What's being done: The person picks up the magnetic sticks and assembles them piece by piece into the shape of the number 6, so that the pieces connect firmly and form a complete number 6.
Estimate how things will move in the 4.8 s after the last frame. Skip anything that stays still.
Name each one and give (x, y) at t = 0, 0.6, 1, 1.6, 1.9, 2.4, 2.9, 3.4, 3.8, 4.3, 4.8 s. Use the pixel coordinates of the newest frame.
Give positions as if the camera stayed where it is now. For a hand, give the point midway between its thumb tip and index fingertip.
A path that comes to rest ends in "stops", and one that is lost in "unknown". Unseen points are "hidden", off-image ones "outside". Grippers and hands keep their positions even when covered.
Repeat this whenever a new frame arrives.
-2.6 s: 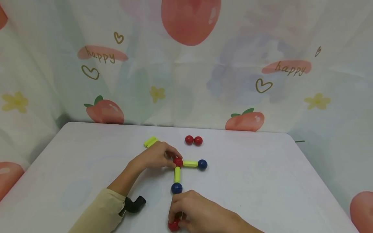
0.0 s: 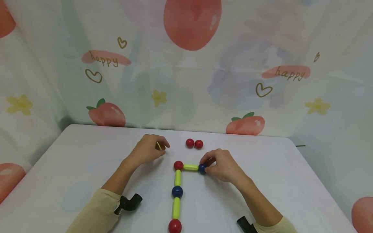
yellow-green magnetic stick: (159, 146) (158, 148) (159, 149) (160, 150) (162, 151) (167, 159) (176, 166) (188, 177) (193, 185) (196, 191) (194, 194)
left hand: (174, 150) (167, 147) (166, 148) (168, 150) (171, 152) (175, 159) (186, 168) (197, 178) (202, 185) (206, 191) (204, 194)

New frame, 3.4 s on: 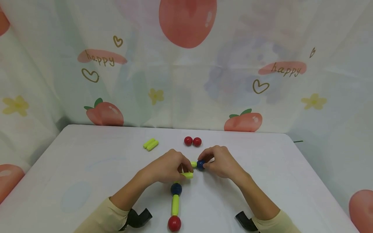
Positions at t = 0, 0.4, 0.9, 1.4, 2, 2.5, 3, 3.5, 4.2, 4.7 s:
yellow-green magnetic stick: (186, 175) (192, 182) (195, 188) stops
left hand: (196, 176) (201, 182) (204, 188) (202, 191) (201, 189) (202, 188) (196, 173) (176, 150) (163, 143) (164, 144)

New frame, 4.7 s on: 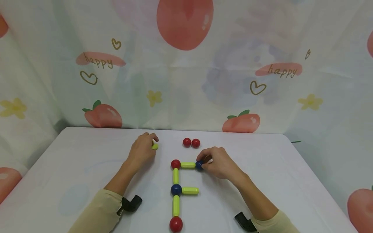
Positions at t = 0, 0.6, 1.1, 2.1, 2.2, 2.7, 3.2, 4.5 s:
yellow-green magnetic stick: (154, 147) (156, 151) (160, 158) (174, 181) (175, 184) (185, 198) (192, 210) (193, 224)
left hand: (162, 145) (165, 151) (169, 158) (185, 181) (187, 184) (195, 197) (203, 209) (206, 223)

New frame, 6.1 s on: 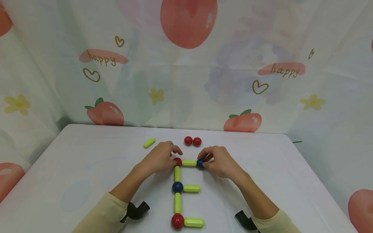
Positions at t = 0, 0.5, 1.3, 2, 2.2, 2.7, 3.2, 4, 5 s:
red magnetic ball: (197, 142) (197, 142) (197, 142) (197, 142) (198, 142) (199, 143) (202, 150) (204, 172) (205, 185)
right hand: (208, 162) (208, 162) (208, 150) (203, 141) (203, 141) (205, 142) (206, 151) (208, 173) (208, 189)

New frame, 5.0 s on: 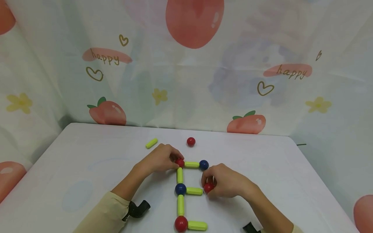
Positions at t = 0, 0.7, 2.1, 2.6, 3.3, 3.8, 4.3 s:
right hand: (211, 192) (210, 192) (207, 190) (206, 189) (208, 175) (211, 164) (210, 165)

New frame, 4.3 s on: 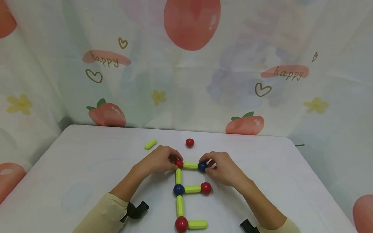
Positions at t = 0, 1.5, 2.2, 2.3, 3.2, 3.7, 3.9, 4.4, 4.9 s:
yellow-green magnetic stick: (151, 144) (154, 143) (154, 145) (155, 146) (188, 170) (205, 191) (207, 197) (210, 202) (210, 201)
left hand: (186, 164) (161, 144) (161, 145) (162, 145) (196, 166) (211, 187) (214, 193) (216, 197) (216, 197)

